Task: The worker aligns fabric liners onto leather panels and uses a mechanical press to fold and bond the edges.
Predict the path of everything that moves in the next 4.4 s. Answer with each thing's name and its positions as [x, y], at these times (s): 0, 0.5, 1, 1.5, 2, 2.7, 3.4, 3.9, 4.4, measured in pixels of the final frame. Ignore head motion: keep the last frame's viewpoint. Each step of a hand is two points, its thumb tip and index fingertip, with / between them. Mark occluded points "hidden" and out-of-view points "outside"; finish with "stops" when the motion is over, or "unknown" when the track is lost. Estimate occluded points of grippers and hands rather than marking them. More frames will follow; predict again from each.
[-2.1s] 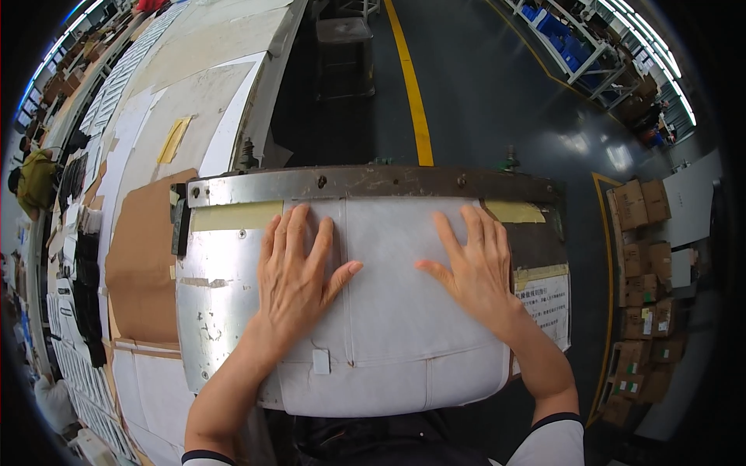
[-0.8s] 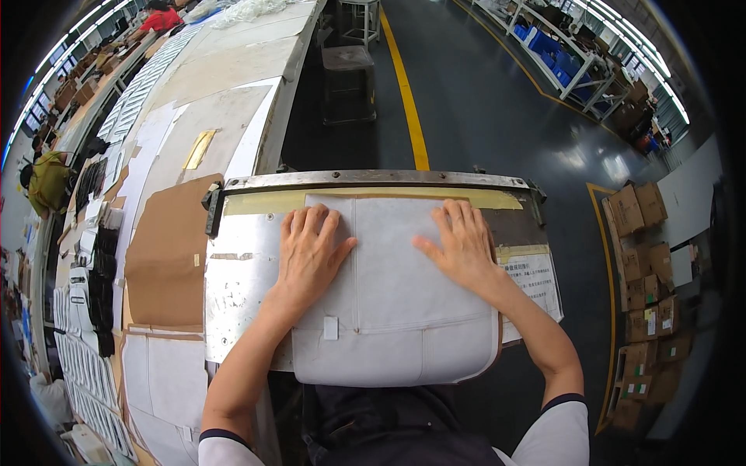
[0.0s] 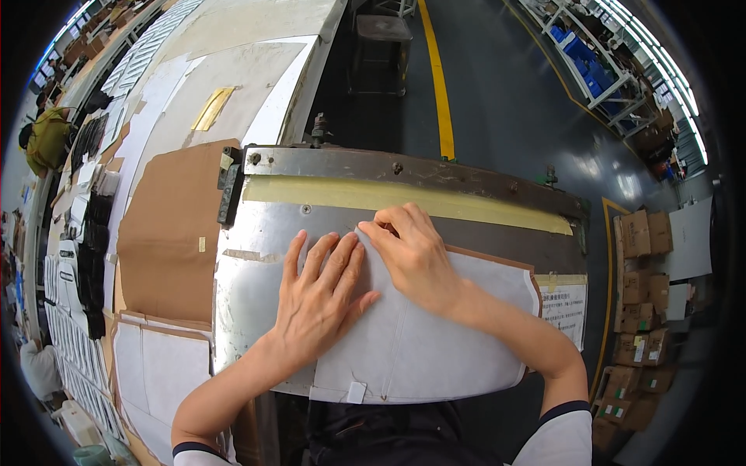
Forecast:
white-lined brown leather panel: [420, 324] [423, 325] [428, 328] [432, 325] [439, 325] stops
left hand: [370, 296]/[358, 247] [365, 289]/[358, 238] [349, 268]/[364, 226] [341, 268]/[378, 231] [382, 274]/[411, 238] [387, 273]/[416, 239] [389, 268]/[425, 240] [386, 272]/[428, 242] [380, 267]/[418, 233]
right hand: [380, 247]/[367, 228] [373, 260]/[365, 232] [388, 255]/[380, 230] [446, 264]/[438, 242] [441, 256]/[432, 242] [450, 260]/[444, 240] [449, 263]/[435, 249] [457, 266]/[446, 252] [444, 269]/[439, 244]

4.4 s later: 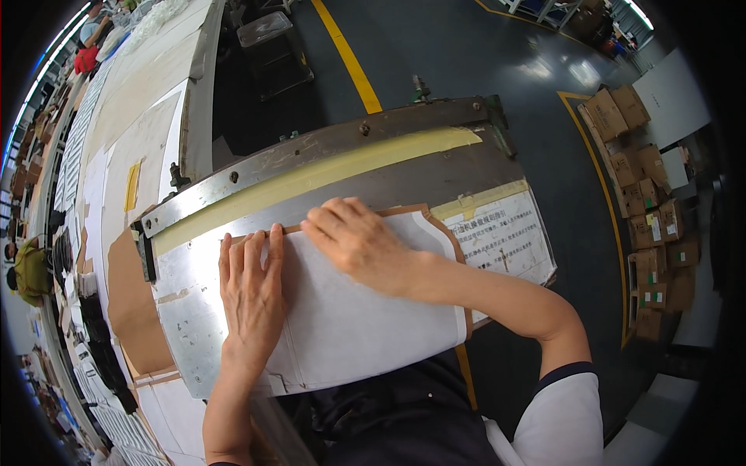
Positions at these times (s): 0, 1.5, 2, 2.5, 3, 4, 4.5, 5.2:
white-lined brown leather panel: [347, 303] [347, 277] [351, 324] [291, 284] [284, 285] [129, 270] [133, 288] [133, 288]
white-lined brown leather panel: [175, 422] [175, 422] [175, 422] [175, 422] [175, 422] [175, 422] [207, 438] [214, 442]
left hand: [266, 267]/[280, 224] [292, 238]/[282, 210] [239, 302]/[232, 292] [196, 354]/[196, 352] [192, 341]/[197, 336] [124, 344]/[129, 339] [159, 442]/[162, 431] outside
right hand: [332, 243]/[311, 223] [476, 339]/[484, 316] [516, 325]/[525, 319] [456, 199]/[461, 188] [427, 236]/[442, 233] [116, 170]/[115, 156] [236, 449]/[218, 453] [241, 455]/outside

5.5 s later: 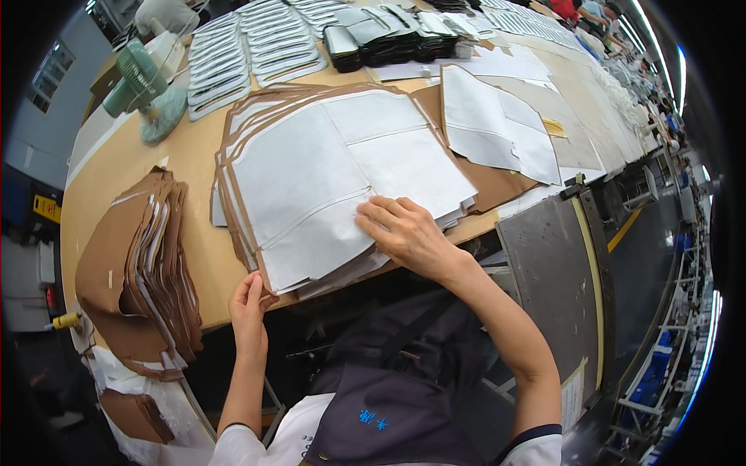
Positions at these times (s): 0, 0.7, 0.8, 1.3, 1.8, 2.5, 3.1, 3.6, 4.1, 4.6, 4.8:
white-lined brown leather panel: [340, 181] [573, 291] [597, 301] [558, 329] [549, 338] [554, 336] [551, 334] [548, 333] [565, 334] stops
left hand: [257, 275]/[266, 272] [525, 188]/[530, 194] [543, 197]/[545, 207] [560, 247]/[568, 221] [571, 319]/[586, 297] [582, 305]/[596, 289] [584, 299]/[595, 284] [583, 293]/[597, 275] [582, 305]/[594, 285] [581, 312]/[595, 286] [581, 316]/[597, 288]
right hand: [381, 237]/[363, 218] [663, 309]/[660, 300] [637, 352]/[639, 343] [551, 406]/[553, 394] [572, 325]/[586, 313] [581, 324]/[596, 319] [583, 327]/[596, 332] [582, 324]/[596, 328] [581, 335]/[598, 335] stops

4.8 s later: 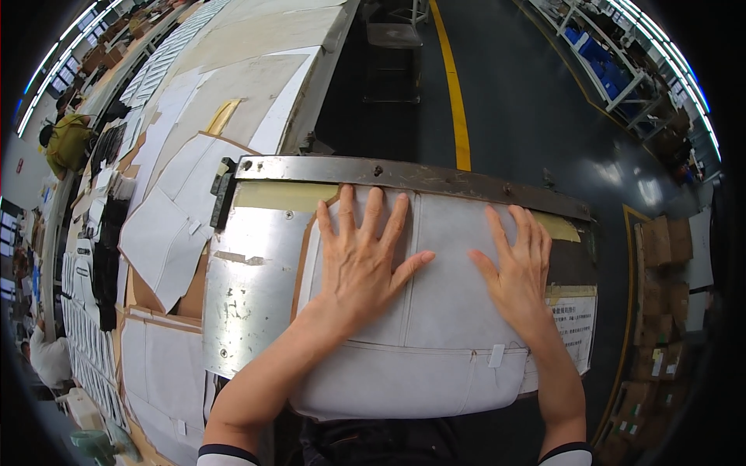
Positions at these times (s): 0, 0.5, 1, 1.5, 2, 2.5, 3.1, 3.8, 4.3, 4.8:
white-lined brown leather panel: [422, 312] [421, 310] [422, 311] [423, 313] [424, 313] [418, 308] [414, 310] [417, 316] [409, 336] [402, 334]
left hand: [425, 255]/[401, 196] [420, 250]/[400, 200] [427, 243]/[402, 197] [429, 241]/[404, 195] [422, 246]/[398, 198] [398, 258]/[386, 211] [394, 259]/[384, 216] [390, 256]/[382, 221] [371, 305]/[369, 268] [347, 296]/[339, 251]
right hand: [469, 255]/[494, 212] [458, 269]/[485, 218] [456, 264]/[481, 217] [454, 262]/[481, 214] [454, 265]/[480, 215] [459, 274]/[481, 227] [463, 275]/[485, 229] [460, 269]/[482, 226] [441, 295]/[457, 252] [368, 251]/[355, 222]

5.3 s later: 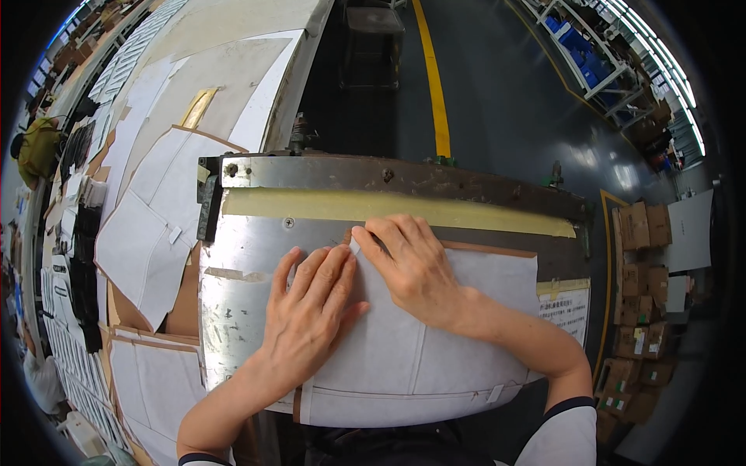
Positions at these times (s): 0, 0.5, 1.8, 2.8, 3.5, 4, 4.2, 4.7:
white-lined brown leather panel: [420, 338] [421, 340] [427, 341] [430, 343] [432, 344] [443, 332] [437, 332] [423, 342]
left hand: [359, 306]/[351, 259] [351, 286]/[352, 255] [344, 288]/[360, 264] [339, 287]/[354, 262] [404, 281]/[423, 246] [404, 279]/[434, 248] [399, 282]/[427, 253] [364, 303]/[379, 275]
right hand: [375, 259]/[366, 231] [374, 262]/[362, 235] [408, 255]/[409, 245] [385, 276]/[391, 245] [441, 274]/[439, 247] [537, 278]/[537, 258] [510, 281]/[508, 262] [398, 250]/[405, 238]

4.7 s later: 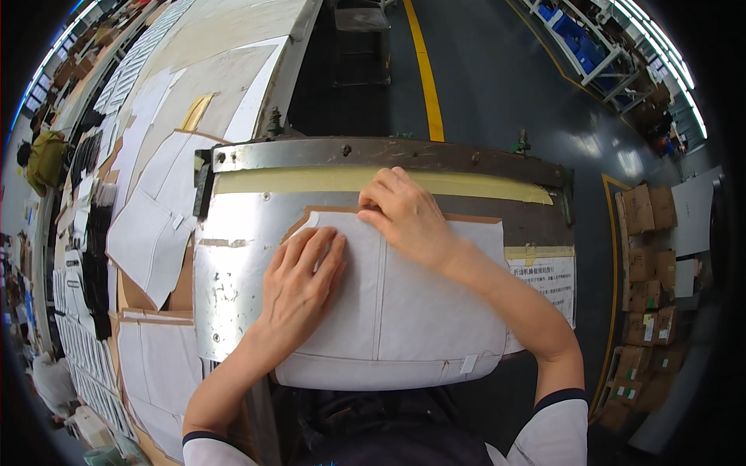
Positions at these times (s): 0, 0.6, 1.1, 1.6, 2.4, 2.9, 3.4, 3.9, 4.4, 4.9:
white-lined brown leather panel: [390, 303] [386, 302] [384, 302] [381, 301] [372, 297] [374, 297] [375, 298] [377, 299] [381, 297] [384, 295]
left hand: [334, 266]/[343, 237] [344, 262]/[345, 231] [345, 270]/[343, 235] [349, 279]/[343, 239] [338, 276]/[318, 221] [338, 275]/[318, 220] [336, 274]/[317, 219] [328, 266]/[315, 219] [300, 244]/[316, 203] [308, 243]/[315, 206]
right hand: [364, 217]/[369, 206] [361, 207]/[361, 195] [336, 203]/[341, 195] [326, 204]/[329, 198] [328, 209]/[326, 206] [339, 217]/[325, 207] [336, 221]/[322, 208] [333, 222]/[321, 207] [358, 217]/[351, 206] [354, 222]/[348, 212]

